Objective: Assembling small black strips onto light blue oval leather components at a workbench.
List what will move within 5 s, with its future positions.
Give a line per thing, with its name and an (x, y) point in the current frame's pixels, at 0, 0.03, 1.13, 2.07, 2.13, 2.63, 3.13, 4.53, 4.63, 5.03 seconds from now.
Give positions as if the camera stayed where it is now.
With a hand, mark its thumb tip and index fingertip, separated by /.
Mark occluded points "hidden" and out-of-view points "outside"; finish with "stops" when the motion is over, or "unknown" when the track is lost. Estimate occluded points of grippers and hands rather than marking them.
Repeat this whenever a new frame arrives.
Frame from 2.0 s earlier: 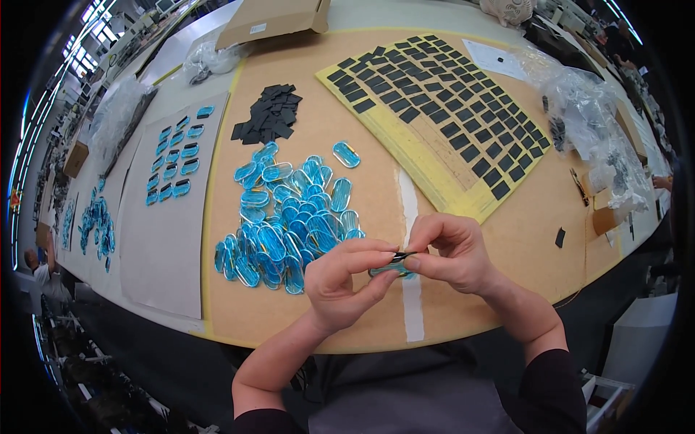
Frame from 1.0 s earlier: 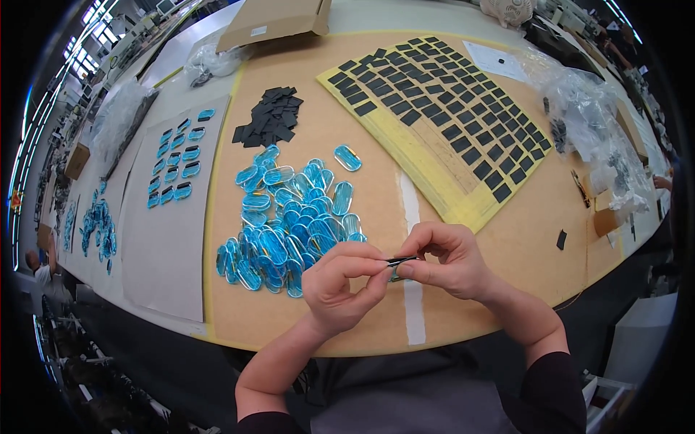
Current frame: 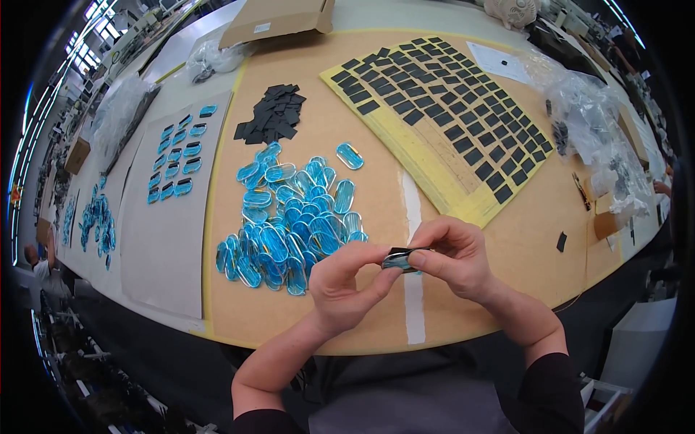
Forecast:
small black strip: (402, 251) (400, 249) (397, 254) (397, 257) (397, 257) (398, 257) (399, 257) (392, 255) (392, 256) (391, 262)

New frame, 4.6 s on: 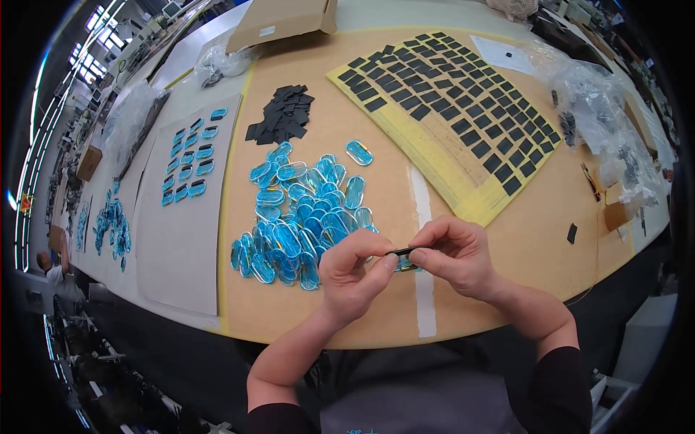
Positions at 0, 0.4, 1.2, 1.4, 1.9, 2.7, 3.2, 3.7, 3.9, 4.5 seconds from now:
light blue oval piece with metal rim: (403, 264) (404, 268) (404, 272) (406, 272) (403, 264) (399, 261) (403, 246) (389, 261) (394, 277) (393, 284)
small black strip: (402, 251) (400, 257) (402, 258) (404, 257) (402, 252) (399, 248) (400, 230) (398, 250) (409, 265) (408, 281)
right hand: (417, 258)/(416, 246) (416, 262)/(414, 250) (414, 265)/(412, 254) (415, 265)/(413, 254) (418, 257)/(420, 248) (416, 255)/(418, 247) (422, 232)/(420, 236) (406, 260)/(410, 265) (404, 265)/(414, 272) (409, 267)/(413, 280)

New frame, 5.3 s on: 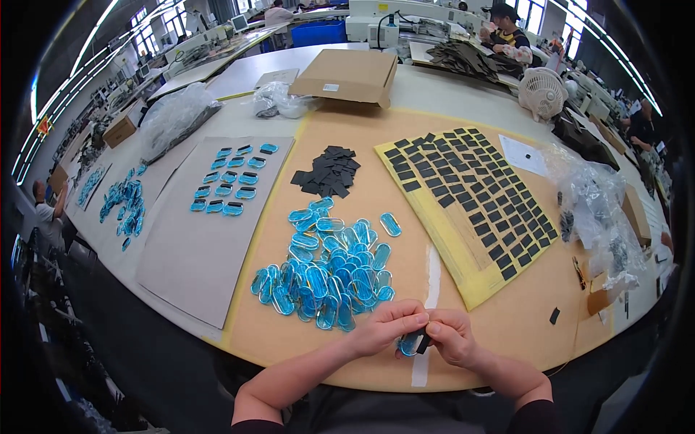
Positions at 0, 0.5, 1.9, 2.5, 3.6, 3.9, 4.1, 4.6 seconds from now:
light blue oval piece with metal rim: (409, 342) (415, 341) (417, 337) (410, 322) (407, 313) (409, 312) (409, 312) (407, 331)
small black strip: (424, 342) (428, 343) (428, 341) (422, 323) (418, 312) (421, 311) (422, 312) (419, 325)
left hand: (421, 316)/(422, 330) (423, 321)/(421, 334) (418, 317)/(415, 332) (409, 309)/(410, 322) (408, 319)/(411, 328) (408, 317)/(414, 325) (407, 316)/(414, 325) (404, 309)/(402, 323)

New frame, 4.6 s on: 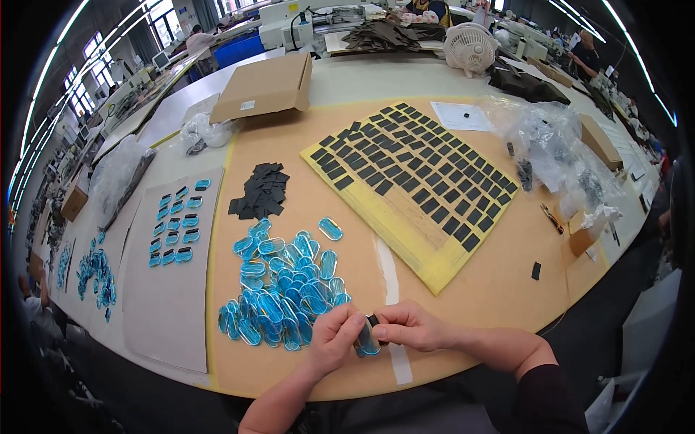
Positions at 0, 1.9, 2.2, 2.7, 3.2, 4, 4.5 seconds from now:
light blue oval piece with metal rim: (367, 337) (352, 326) (355, 328) (359, 321) (364, 329) (366, 321) (364, 326)
small black strip: (378, 329) (364, 320) (366, 321) (370, 316) (376, 324) (376, 313) (376, 318)
left hand: (358, 316)/(361, 330) (347, 303)/(353, 318) (347, 303)/(354, 317) (351, 298)/(359, 311) (354, 309)/(361, 320) (361, 308)/(373, 320) (360, 308)/(365, 327)

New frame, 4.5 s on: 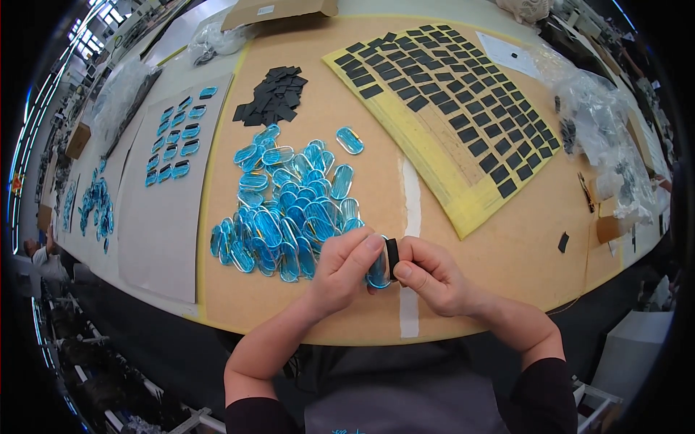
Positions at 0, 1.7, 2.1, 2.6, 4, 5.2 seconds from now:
light blue oval piece with metal rim: (378, 265) (396, 251) (393, 251) (381, 247) (378, 279) (397, 287)
small black strip: (393, 256) (408, 264) (405, 264) (391, 238) (396, 273) (411, 284)
left hand: (376, 240)/(378, 265) (385, 264)/(396, 259) (382, 262)/(388, 255) (373, 233)/(373, 234) (387, 250)/(387, 261) (401, 255)/(400, 269)
right hand: (398, 271)/(400, 278) (418, 248)/(421, 232) (416, 250)/(421, 236) (406, 251)/(408, 254) (399, 274)/(411, 282) (413, 264)/(410, 275)

